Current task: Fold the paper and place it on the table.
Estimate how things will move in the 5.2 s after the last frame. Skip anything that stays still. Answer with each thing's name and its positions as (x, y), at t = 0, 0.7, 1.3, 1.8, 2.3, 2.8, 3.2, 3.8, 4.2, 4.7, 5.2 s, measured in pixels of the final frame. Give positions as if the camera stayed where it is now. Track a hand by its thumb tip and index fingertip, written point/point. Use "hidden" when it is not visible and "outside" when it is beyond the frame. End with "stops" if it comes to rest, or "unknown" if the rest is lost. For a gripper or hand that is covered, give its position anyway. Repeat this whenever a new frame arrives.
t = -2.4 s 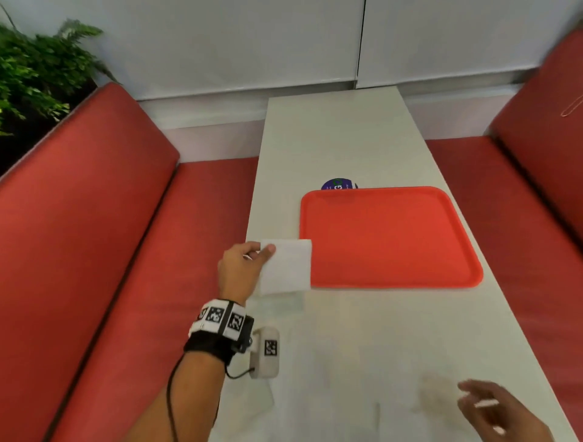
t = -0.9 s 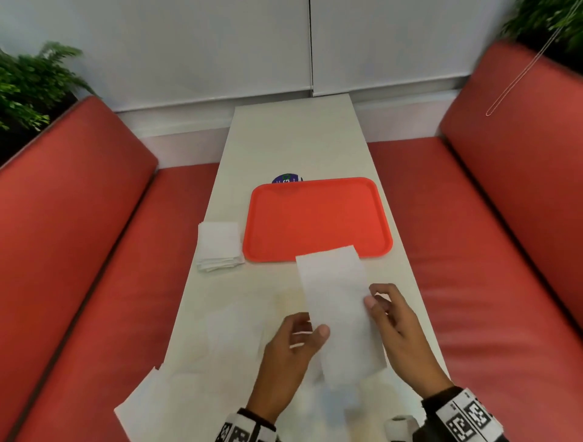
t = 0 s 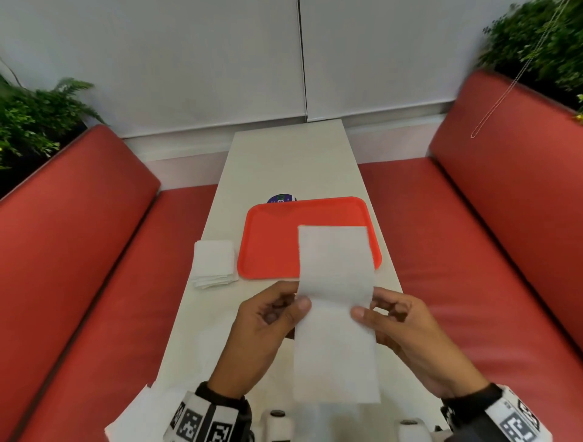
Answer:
white paper napkin: (336, 314) (302, 304) (224, 261) (213, 255) (214, 260) (214, 260) (214, 260) (214, 260) (214, 260) hidden hidden
white paper napkin: hidden hidden hidden (312, 353) (312, 353) (312, 314) (344, 305) (349, 335) (305, 320) (220, 259) (222, 260)
left hand: (311, 301)/(313, 290) (274, 279)/(283, 271) (209, 259)/(208, 269) (204, 249)/(192, 246) (191, 248)/(181, 250) (306, 309)/(304, 303) (321, 305)/(323, 296) (305, 311)/(316, 311) (270, 292)/(261, 318) (194, 236)/(191, 243) (205, 247)/(198, 248)
right hand: (358, 315)/(347, 304) (314, 280)/(314, 273) (259, 269)/(260, 270) (311, 384)/(330, 340) (331, 338)/(353, 320) (311, 292)/(317, 278) (366, 300)/(360, 296) (363, 306)/(360, 305) (311, 302)/(314, 285) (221, 250)/(228, 248) (213, 268)/(207, 260)

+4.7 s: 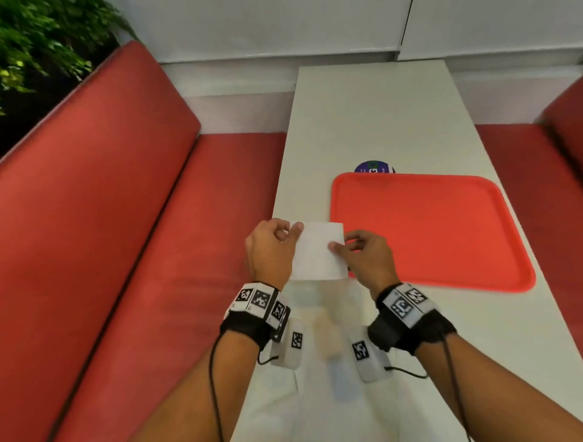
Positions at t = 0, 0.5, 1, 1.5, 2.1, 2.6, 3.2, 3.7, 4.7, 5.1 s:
white paper napkin: (318, 251) (306, 242) (304, 256) stops
white paper napkin: hidden hidden hidden hidden hidden hidden hidden (342, 379) (389, 382) (471, 382)
left hand: (298, 222)/(292, 231) (292, 229)/(284, 229) (286, 232)/(283, 222) (288, 239)/(288, 230) (284, 247)/(289, 226) (288, 252)/(289, 237) (270, 292)/(268, 272) (334, 354)/(328, 333) (379, 367)/(360, 317) (466, 384)/(416, 318)
right hand: (329, 244)/(341, 243) (306, 260)/(296, 246) (292, 258)/(297, 238) (302, 286)/(296, 244) (312, 286)/(295, 258) (302, 294)/(302, 264) (303, 271)/(299, 259) (408, 419)/(410, 385) (476, 398)/(482, 379) (518, 425)/(486, 378)

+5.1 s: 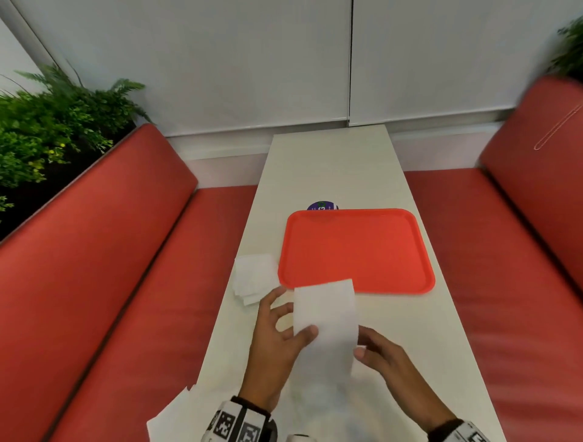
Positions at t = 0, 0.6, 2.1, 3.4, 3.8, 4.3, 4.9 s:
white paper napkin: (325, 330) (400, 328) (256, 276) (255, 270) stops
white paper napkin: hidden hidden hidden hidden hidden (282, 354) (292, 367)
left hand: (316, 327)/(287, 287) (370, 341)/(362, 316) (247, 260)/(241, 262) (229, 321)/(223, 305) (261, 340)/(253, 319) (275, 329)/(275, 326) (270, 331)/(261, 334)
right hand: (347, 352)/(342, 331) (411, 323)/(396, 309) (272, 273)/(274, 273) (263, 277)/(243, 264) (332, 329)/(323, 311) (287, 355)/(295, 341) (321, 347)/(329, 351)

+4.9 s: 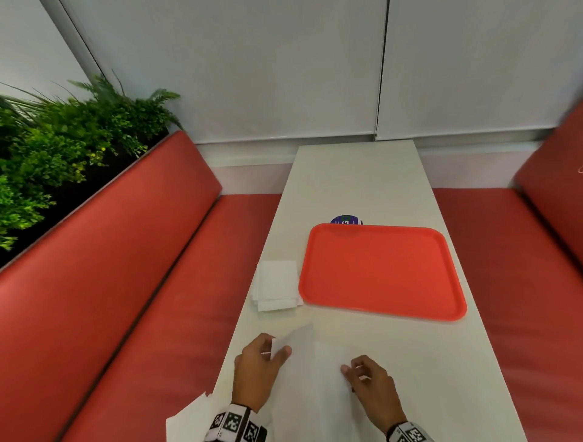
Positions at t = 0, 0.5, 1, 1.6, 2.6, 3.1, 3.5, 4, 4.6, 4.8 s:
white paper napkin: (312, 387) (315, 353) (378, 361) (365, 376) (274, 277) (277, 282) stops
white paper napkin: (189, 421) (189, 421) (189, 421) (189, 421) (189, 421) outside (255, 433) (302, 399) (403, 373) (417, 365)
left hand: (291, 347)/(282, 350) (295, 302)/(291, 296) (341, 350)/(357, 347) (344, 334)/(337, 353) (203, 370)/(192, 364) (183, 441)/outside (228, 417)/(225, 410) (288, 370)/(291, 364) (371, 337)/(376, 321) (376, 340)/(383, 321)
right hand: (342, 369)/(351, 374) (331, 346)/(324, 344) (400, 345)/(383, 337) (373, 354)/(377, 331) (281, 265)/(290, 266) (289, 267)/(307, 252) (333, 304)/(346, 285) (334, 402)/(333, 352) (431, 342)/(418, 331) (447, 338)/(432, 325)

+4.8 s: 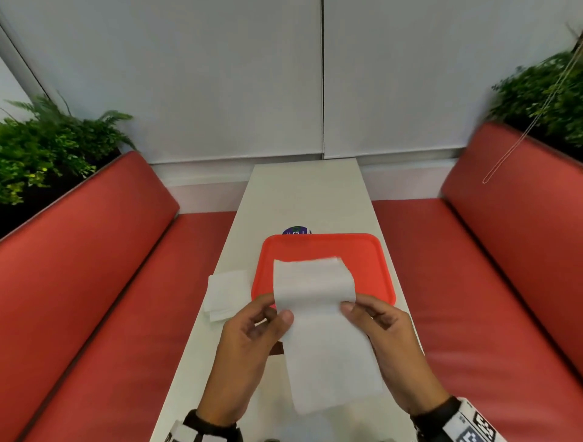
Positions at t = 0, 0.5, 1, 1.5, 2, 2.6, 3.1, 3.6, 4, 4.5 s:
white paper napkin: (325, 334) (322, 339) (295, 330) (235, 323) (226, 289) (229, 292) stops
white paper napkin: hidden hidden hidden hidden hidden (232, 413) (240, 396) (257, 423) (257, 423) (286, 349)
left hand: (289, 314)/(296, 299) (277, 327)/(298, 338) (263, 294)/(269, 297) (213, 293)/(212, 296) (197, 301)/(196, 301) (211, 431)/(195, 415) (227, 387)/(230, 374) (229, 421)/(211, 407) (231, 401)/(217, 381) (268, 354)/(254, 332)
right hand: (346, 308)/(337, 300) (342, 313)/(343, 288) (293, 316)/(308, 268) (233, 293)/(233, 294) (241, 272)/(239, 265) (237, 279)/(239, 265) (247, 376)/(253, 354) (296, 420)/(295, 396) (291, 389)/(299, 413) (294, 335)/(286, 332)

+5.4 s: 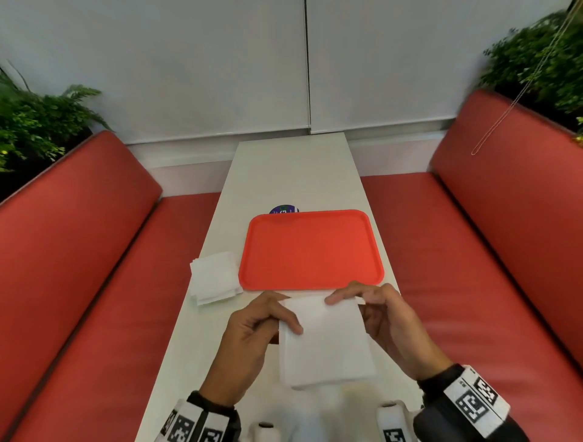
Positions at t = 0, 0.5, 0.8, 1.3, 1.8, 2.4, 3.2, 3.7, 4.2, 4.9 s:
white paper napkin: (324, 341) (280, 315) (230, 295) (211, 274) stops
white paper napkin: hidden hidden hidden hidden hidden hidden (281, 348) (308, 344) (304, 368) (211, 280)
left hand: (280, 323)/(297, 333) (258, 291)/(263, 291) (213, 275)/(208, 296) (204, 257)/(199, 264) (184, 280)/(180, 277) (235, 416)/(220, 384) (248, 313)/(245, 310) (281, 340)/(282, 323) (259, 339)/(266, 336) (194, 269)/(181, 263)
right hand: (361, 291)/(329, 304) (293, 290)/(292, 266) (245, 277)/(250, 264) (221, 263)/(221, 252) (213, 285)/(211, 278) (216, 280)/(204, 268) (283, 329)/(281, 322) (329, 331)/(316, 324) (312, 340)/(312, 338) (220, 271)/(230, 254)

